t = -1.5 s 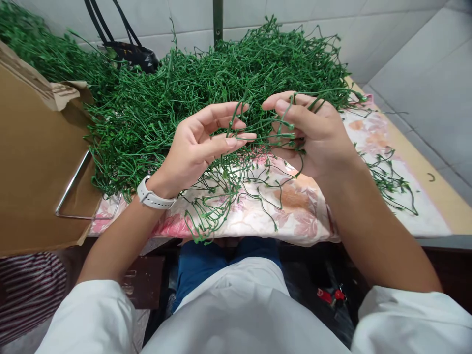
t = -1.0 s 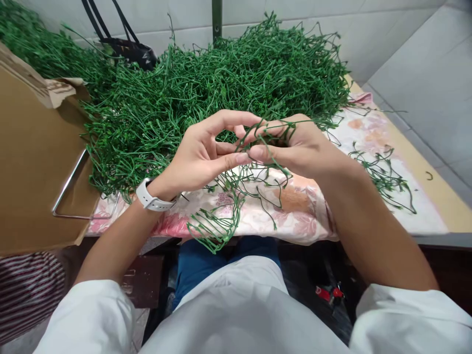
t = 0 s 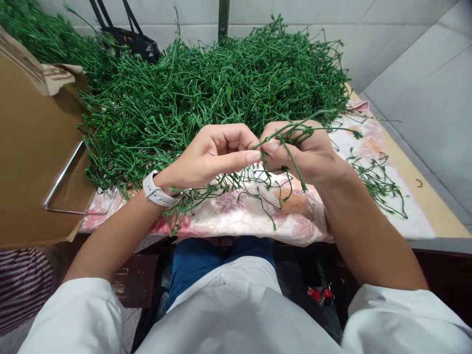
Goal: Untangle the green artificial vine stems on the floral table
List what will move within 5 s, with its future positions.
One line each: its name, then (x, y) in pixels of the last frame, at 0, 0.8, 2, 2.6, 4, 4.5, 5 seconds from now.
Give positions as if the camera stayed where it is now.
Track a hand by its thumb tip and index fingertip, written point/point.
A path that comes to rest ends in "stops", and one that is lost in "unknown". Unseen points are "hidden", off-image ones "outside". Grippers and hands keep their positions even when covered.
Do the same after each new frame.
branching green artificial vine sprig: (221, 179) (222, 182) (224, 182) (229, 179) (226, 171) (228, 170) (231, 169)
small bunch of green vine stems: (291, 140) outside (381, 180) hidden hidden hidden hidden
left hand: (274, 157)/(252, 160) (270, 136)/(247, 140) (270, 145)/(253, 143) (265, 135)/(250, 145) (249, 117)/(240, 127) (244, 112)/(240, 120) (241, 110)/(238, 117)
right hand: (262, 151)/(268, 160) (368, 116)/(382, 132) unknown

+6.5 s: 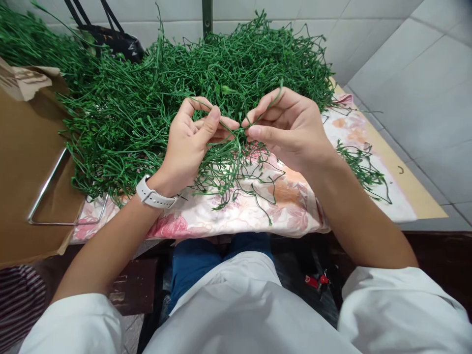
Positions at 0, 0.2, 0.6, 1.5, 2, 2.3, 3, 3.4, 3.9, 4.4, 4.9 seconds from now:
branching green artificial vine sprig: (230, 148) (237, 152) (224, 152) (232, 154) (234, 166) (236, 168) (234, 160) (243, 162) (239, 163) (236, 166) (226, 157)
single green bud-tipped stem: (271, 102) (276, 102) (282, 101) (271, 110) (273, 127) (267, 136) (289, 102) (294, 115) (410, 80) hidden hidden
left hand: (227, 106)/(211, 114) (247, 129)/(231, 110) (224, 104)/(228, 97) (254, 130)/(237, 137) (262, 140)/(233, 159) (265, 144)/(234, 160) (251, 123)/(233, 148) (251, 130)/(241, 157) (260, 152)/(249, 159) (262, 152)/(240, 163) (268, 149)/(240, 164)
right hand: (247, 137)/(259, 117) (242, 131)/(251, 120) (255, 118)/(253, 119) (238, 142)/(244, 132) (235, 150)/(245, 146) (239, 151)/(244, 151) (251, 128)/(248, 129) (248, 132)/(250, 129) (385, 104)/(396, 104) (351, 131)/(341, 133) (252, 150)/(242, 142)

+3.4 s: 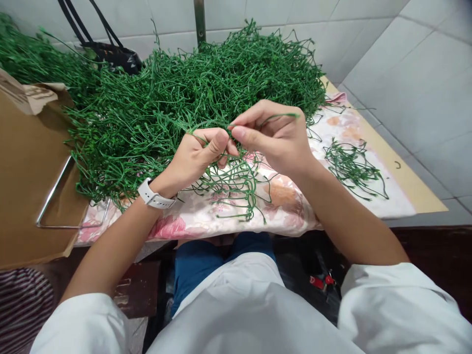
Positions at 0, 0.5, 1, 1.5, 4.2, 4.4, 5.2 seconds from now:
branching green artificial vine sprig: (232, 162) (231, 163) (228, 166) (217, 159) (214, 156) (211, 156) (209, 143)
single green bud-tipped stem: (274, 117) (389, 79) hidden hidden hidden hidden hidden
left hand: (236, 132)/(232, 158) (250, 153)/(241, 160) (251, 152)/(232, 164) (255, 150)/(232, 164) (238, 136)/(229, 145) (232, 131)/(225, 142) (213, 103)/(208, 112)
right hand: (233, 135)/(238, 131) (369, 103)/(378, 102) (337, 129)/(330, 131) (242, 151)/(234, 144) (286, 136)/(297, 120) (280, 119)/(283, 117) unknown

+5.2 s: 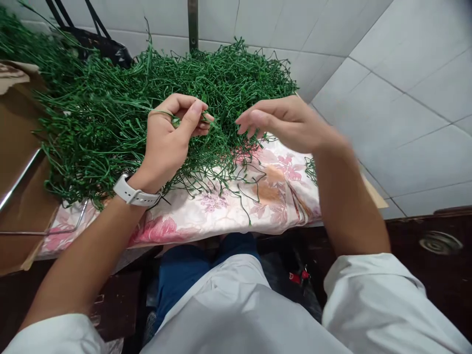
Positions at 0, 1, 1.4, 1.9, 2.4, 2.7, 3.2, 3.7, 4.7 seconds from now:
branching green artificial vine sprig: (206, 143) (226, 135) (230, 132) (226, 150) (233, 138) (231, 134) (232, 136) (230, 134) (230, 140)
left hand: (215, 104)/(207, 113) (224, 123)/(218, 130) (213, 111)/(213, 113) (233, 124)/(221, 120) (238, 134)/(226, 151) (230, 122)/(218, 142) (235, 128)/(226, 127) (236, 133)/(221, 127) (237, 141)/(228, 142)

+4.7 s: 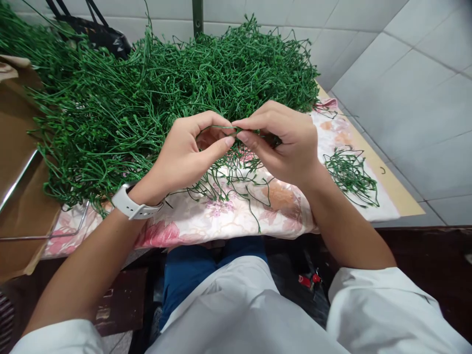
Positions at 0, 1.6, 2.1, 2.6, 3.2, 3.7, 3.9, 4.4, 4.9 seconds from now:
branching green artificial vine sprig: (237, 138) (251, 156) (246, 148) (248, 152) (295, 109) outside outside (424, 109) (250, 104)
left hand: (246, 139)/(235, 140) (264, 151)/(226, 167) (234, 114)/(232, 133) (248, 148)/(236, 154) (254, 131)/(244, 146) unknown
right hand: (240, 135)/(229, 135) (270, 130)/(275, 151) (255, 122)/(246, 139) (247, 126)/(238, 138) (299, 73)/(288, 90) outside outside outside/(420, 75) (235, 81)/(239, 78)

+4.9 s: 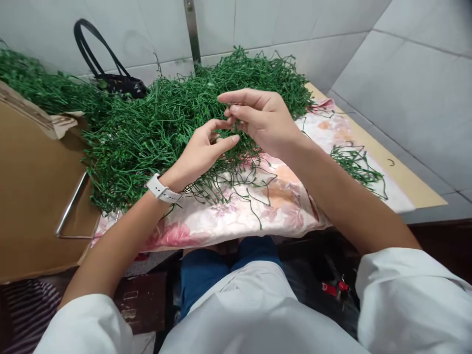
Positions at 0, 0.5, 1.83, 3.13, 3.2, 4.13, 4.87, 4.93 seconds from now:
branching green artificial vine sprig: (236, 123) (225, 128) (214, 131) (208, 116) (209, 118) (219, 137) (215, 133) (225, 138)
few green bud-tipped stems: hidden hidden hidden (273, 97) (281, 96) (247, 125) (257, 123) (274, 118)
left hand: (242, 140)/(236, 133) (215, 143)/(212, 145) (167, 117)/(167, 104) (204, 121)/(197, 142) (209, 123)/(199, 143) (228, 140)/(217, 155) (235, 148)/(225, 163) (237, 152)/(227, 165)
right hand: (221, 110)/(226, 105) (232, 118)/(238, 116) (227, 137)/(241, 136) (252, 107)/(262, 120) (255, 108)/(267, 124) (221, 136)/(236, 140) (232, 120)/(243, 129) (243, 111)/(254, 121)

